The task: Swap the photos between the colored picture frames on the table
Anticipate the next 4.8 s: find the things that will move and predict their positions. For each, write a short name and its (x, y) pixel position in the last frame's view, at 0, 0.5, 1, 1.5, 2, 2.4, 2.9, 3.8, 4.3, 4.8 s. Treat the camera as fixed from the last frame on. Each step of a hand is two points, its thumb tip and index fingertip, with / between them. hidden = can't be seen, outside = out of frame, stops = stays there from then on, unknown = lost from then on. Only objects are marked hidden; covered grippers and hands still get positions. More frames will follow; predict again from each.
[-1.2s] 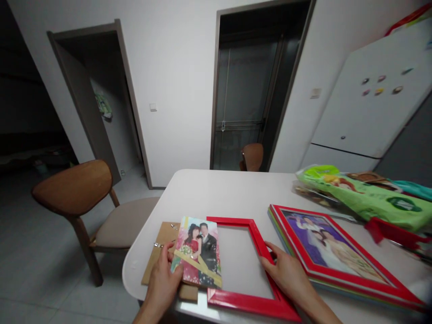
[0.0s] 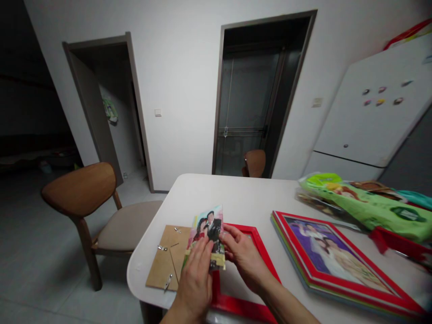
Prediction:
red picture frame: (245, 270) (245, 270) (245, 270) (245, 270) (245, 270) (245, 270) (242, 260) (244, 258) (243, 262) (240, 263)
photo of couple in red dress and suit: (206, 240) (248, 263) (244, 262) (244, 266) (244, 266) hidden hidden hidden hidden hidden
brown backing board with clips: (173, 257) (173, 257) (173, 257) (175, 257) (191, 258) (241, 265) (241, 259) (242, 258) (243, 260) (239, 261)
left hand: (205, 270)/(213, 244) (218, 264)/(211, 246) (228, 299)/(227, 270) (168, 292)/(169, 262) (188, 300)/(186, 265) (241, 307)/(237, 274) (234, 288)/(238, 274) (246, 312)/(233, 287) (240, 314)/(230, 287) (237, 319)/(230, 292)
right hand: (220, 234)/(215, 228) (258, 248)/(251, 233) (252, 245)/(247, 237) (195, 278)/(195, 257) (212, 287)/(201, 261) (264, 290)/(250, 269) (258, 284)/(248, 263) (259, 254)/(252, 253) (261, 258)/(253, 257) (251, 300)/(239, 292)

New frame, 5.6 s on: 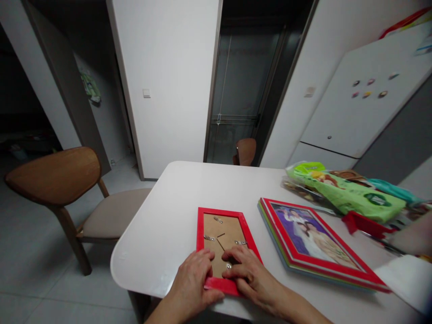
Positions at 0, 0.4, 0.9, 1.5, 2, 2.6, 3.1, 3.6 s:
red picture frame: (227, 248) (226, 250) (224, 250) (227, 247) (268, 234) (345, 239) (265, 212) (220, 193)
photo of couple in red dress and suit: hidden hidden hidden hidden (259, 226) (326, 234) (259, 210) (219, 192)
lime green picture frame: hidden hidden hidden hidden (316, 271) (316, 271) (258, 239) (218, 214)
left hand: (220, 301)/(216, 279) (220, 300)/(216, 280) (221, 302)/(217, 275) (227, 295)/(218, 264) (255, 256)/(246, 237) (308, 249)/(299, 238) (243, 220)/(234, 213) unknown
right hand: (240, 279)/(223, 280) (210, 236)/(208, 240) (211, 226)/(210, 231) (226, 209)/(227, 213) (273, 237)/(256, 229) (350, 230)/(337, 229) (280, 216)/(269, 217) (238, 188)/(239, 185)

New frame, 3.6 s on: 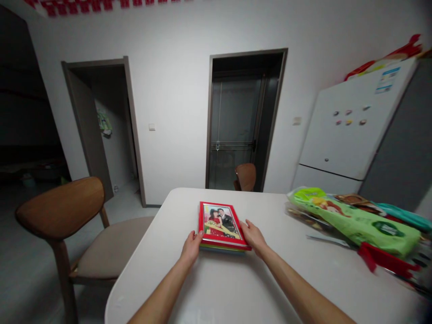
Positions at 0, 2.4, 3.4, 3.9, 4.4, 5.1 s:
red picture frame: (221, 225) outside (234, 323) outside (233, 318) (233, 319)
brown backing board with clips: hidden outside (232, 319) stops
right hand: (239, 219)/(240, 215) (268, 320)/(260, 281) (256, 305)/(246, 300) (209, 303)/(205, 308) (223, 273)/(218, 270) outside

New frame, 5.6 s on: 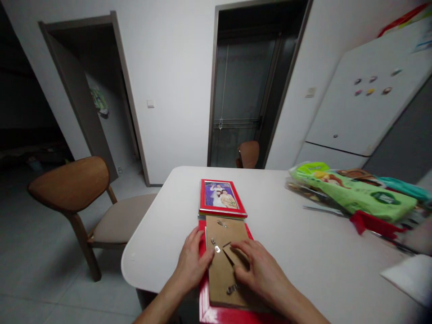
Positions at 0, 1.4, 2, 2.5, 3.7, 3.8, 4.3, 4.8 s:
red picture frame: (234, 267) (252, 266) (254, 272) (253, 263) stops
photo of couple in red dress and suit: hidden (226, 227) (215, 263) (210, 248) (250, 265) (249, 264) (250, 262) hidden
brown backing board with clips: (232, 259) (171, 255) (171, 255) (171, 255) (171, 255) (171, 255) (171, 255) (250, 263)
left hand: (211, 249)/(207, 231) (228, 247)/(223, 214) (194, 267)/(195, 245) (209, 277)/(222, 255) outside/(251, 287) outside/(249, 285) (151, 288)/(160, 265) (247, 311)/(244, 277)
right hand: (237, 266)/(227, 248) (264, 243)/(268, 225) (275, 250)/(271, 240) (239, 249)/(232, 239) (261, 244)/(259, 238) (259, 244)/(259, 235) (179, 294)/(175, 256) (285, 302)/(266, 274)

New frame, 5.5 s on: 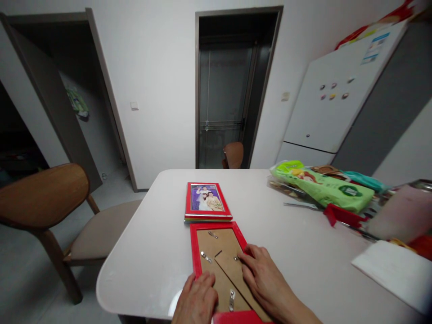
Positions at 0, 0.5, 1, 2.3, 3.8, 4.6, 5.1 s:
red picture frame: (225, 268) (227, 275) (227, 270) (221, 268) (277, 258) (299, 243) (297, 244)
photo of couple in red dress and suit: hidden hidden hidden hidden (277, 257) (298, 241) (297, 244)
left hand: (225, 317)/(218, 301) outside/(219, 305) (221, 323)/(220, 292) (215, 312)/(215, 296) (276, 276)/(246, 243) (273, 273)/(267, 248) (196, 227)/(195, 229)
right hand: (244, 263)/(235, 257) (247, 263)/(239, 262) (251, 260)/(245, 262) (203, 258)/(203, 270) (294, 262)/(269, 253) (305, 227)/(301, 224) (209, 224)/(204, 221)

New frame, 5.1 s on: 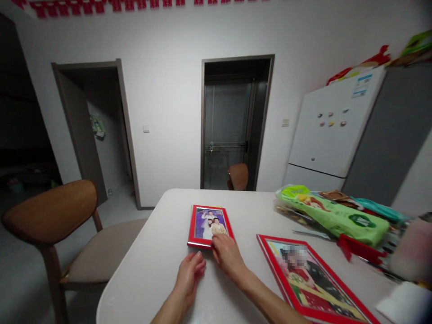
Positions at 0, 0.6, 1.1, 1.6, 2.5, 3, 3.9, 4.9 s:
red picture frame with purple photo: (211, 225) (231, 266) (234, 312) (222, 313) (222, 309) (221, 308) (224, 309) (236, 309)
brown backing board with clips: hidden hidden (234, 312) (223, 313) (221, 308) (221, 308) (223, 309) (158, 298)
left hand: (201, 251)/(200, 253) (224, 276)/(225, 261) unknown
right hand: (214, 249)/(209, 246) (256, 253)/(248, 241) (261, 312)/(251, 284) (254, 309)/(245, 283) (202, 285)/(200, 291) (214, 275)/(209, 260) (232, 317)/(220, 294) (256, 287)/(252, 264)

